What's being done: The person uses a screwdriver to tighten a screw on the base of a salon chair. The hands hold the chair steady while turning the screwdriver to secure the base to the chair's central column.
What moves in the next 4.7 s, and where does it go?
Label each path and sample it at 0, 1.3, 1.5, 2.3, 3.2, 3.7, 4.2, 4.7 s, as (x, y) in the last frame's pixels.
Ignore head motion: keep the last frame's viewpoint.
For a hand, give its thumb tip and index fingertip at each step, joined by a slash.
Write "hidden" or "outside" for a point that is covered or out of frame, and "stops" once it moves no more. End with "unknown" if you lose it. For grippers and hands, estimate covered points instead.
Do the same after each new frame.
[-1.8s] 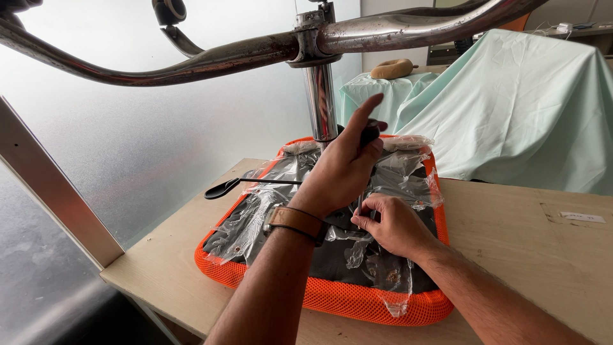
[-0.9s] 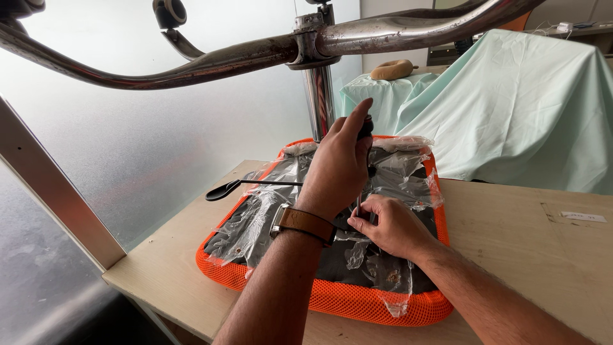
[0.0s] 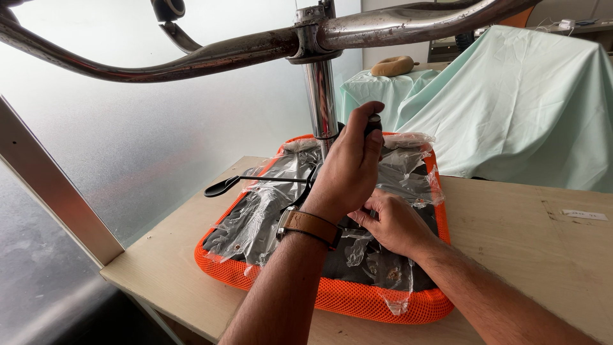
left hand: (378, 133)/(378, 107) (377, 124)/(382, 110) (377, 127)/(384, 107) (377, 126)/(377, 115) (390, 136)/(363, 119) (374, 122)/(375, 104) (391, 140)/(368, 108) (366, 130)/(366, 117)

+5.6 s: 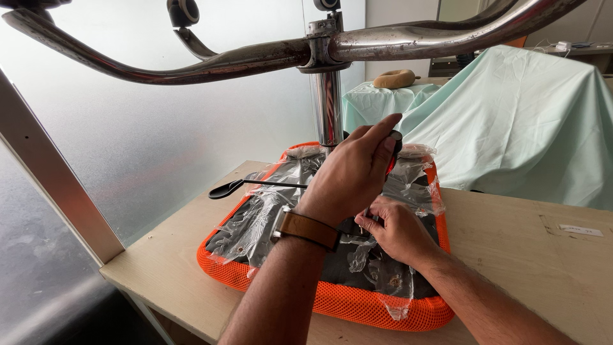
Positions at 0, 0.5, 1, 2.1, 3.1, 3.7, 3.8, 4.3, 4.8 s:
red and black screwdriver: (388, 167) (372, 160) (373, 161) (363, 161) (362, 159) (357, 160) (358, 163) (345, 169) (311, 186)
left hand: (397, 132)/(402, 108) (390, 143)/(376, 126) (397, 143)/(377, 133) (377, 124)/(376, 118) (385, 133)/(360, 126) (383, 138)/(363, 120) (379, 139)/(364, 118) (368, 147)/(336, 141) (323, 164)/(304, 158)
right hand: (356, 221)/(359, 222) (354, 223)/(359, 224) (357, 226)/(362, 222) (354, 227)/(358, 224) (355, 225)/(361, 226) (352, 229)/(360, 225) (352, 230)/(359, 224) (351, 233)/(358, 227) (358, 231)/(361, 226)

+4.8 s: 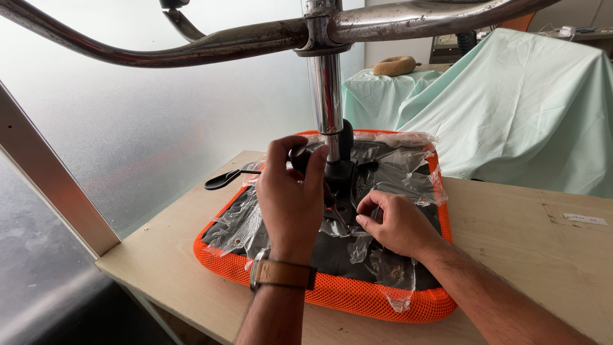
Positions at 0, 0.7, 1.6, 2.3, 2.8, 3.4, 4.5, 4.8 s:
red and black screwdriver: (311, 174) (305, 189) (308, 183) (310, 186) (310, 187) (306, 187) (333, 146) (348, 152)
small metal screw: (358, 215) (367, 215) (375, 205) (416, 233) (412, 237) hidden hidden hidden
brass-coloured screw: hidden hidden (372, 224) (372, 224) (372, 224) (363, 217) (362, 211) (362, 210)
left hand: (323, 151)/(303, 146) (325, 171)/(310, 165) (332, 173)/(318, 160) (335, 176)/(320, 161) (333, 178)/(318, 160) (328, 176)/(313, 159) (342, 108)/(329, 94) (364, 121)/(350, 105)
right hand: (359, 221)/(363, 216) (369, 219)/(364, 213) (382, 203)/(369, 206) (421, 237)/(410, 227) (368, 211)/(364, 201) (364, 216)/(360, 209) stops

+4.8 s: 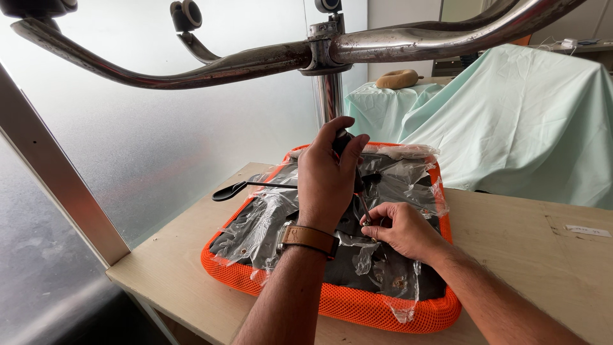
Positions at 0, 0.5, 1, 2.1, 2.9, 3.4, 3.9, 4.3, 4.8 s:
red and black screwdriver: (351, 168) (348, 165) (360, 159) (360, 161) (359, 156) (363, 157) (359, 158) stops
left hand: (366, 139)/(351, 123) (363, 135)/(349, 118) (361, 132)/(347, 98) (369, 123)/(368, 97) (365, 130)/(356, 98) (370, 132)/(363, 97) (365, 137)/(359, 105) (355, 137)/(345, 102) (357, 145)/(344, 100)
right hand: (365, 231)/(365, 225) (365, 231)/(365, 223) (370, 231)/(362, 223) (368, 233)/(359, 221) (364, 230)/(362, 223) (362, 233)/(360, 224) (387, 231)/(367, 214) (363, 229)/(358, 222) (366, 232)/(360, 220)

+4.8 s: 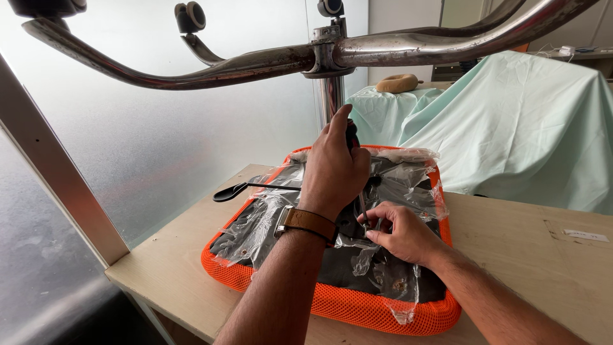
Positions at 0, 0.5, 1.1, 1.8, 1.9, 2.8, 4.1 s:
red and black screwdriver: (356, 161) (355, 157) (366, 159) (366, 158) (369, 157) stops
left hand: (358, 148)/(346, 104) (362, 141)/(346, 98) (369, 138)/(371, 107) (372, 138)/(364, 109) (375, 144)/(364, 111) (392, 143)/(366, 107) (390, 148)/(371, 115)
right hand: (366, 235)/(360, 223) (398, 230)/(378, 206) (368, 216)/(359, 205) (364, 215)/(356, 209) (363, 216)/(356, 214) (363, 213)/(357, 215) (363, 213)/(361, 213)

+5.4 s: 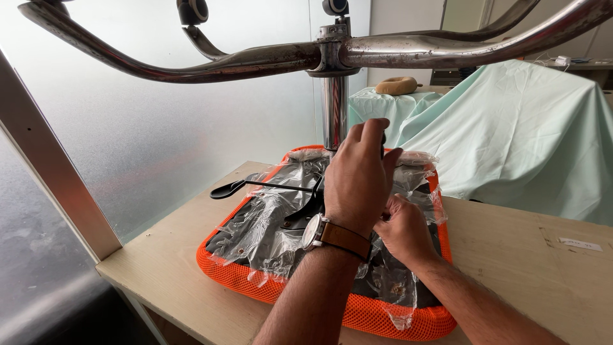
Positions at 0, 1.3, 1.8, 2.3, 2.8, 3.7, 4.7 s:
red and black screwdriver: (380, 161) (374, 162) (391, 161) (383, 163) (395, 162) (370, 164) (375, 165)
left hand: (399, 153)/(383, 125) (378, 144)/(369, 112) (391, 157)/(391, 114) (387, 154)/(383, 112) (402, 160)/(400, 113) (381, 150)/(371, 116) (387, 155)/(377, 117)
right hand: (365, 216)/(371, 212) (361, 218)/(363, 219) (362, 218)/(373, 217) (364, 219)/(364, 213) (361, 221)/(370, 216) (362, 220)/(359, 217) (358, 221)/(366, 219)

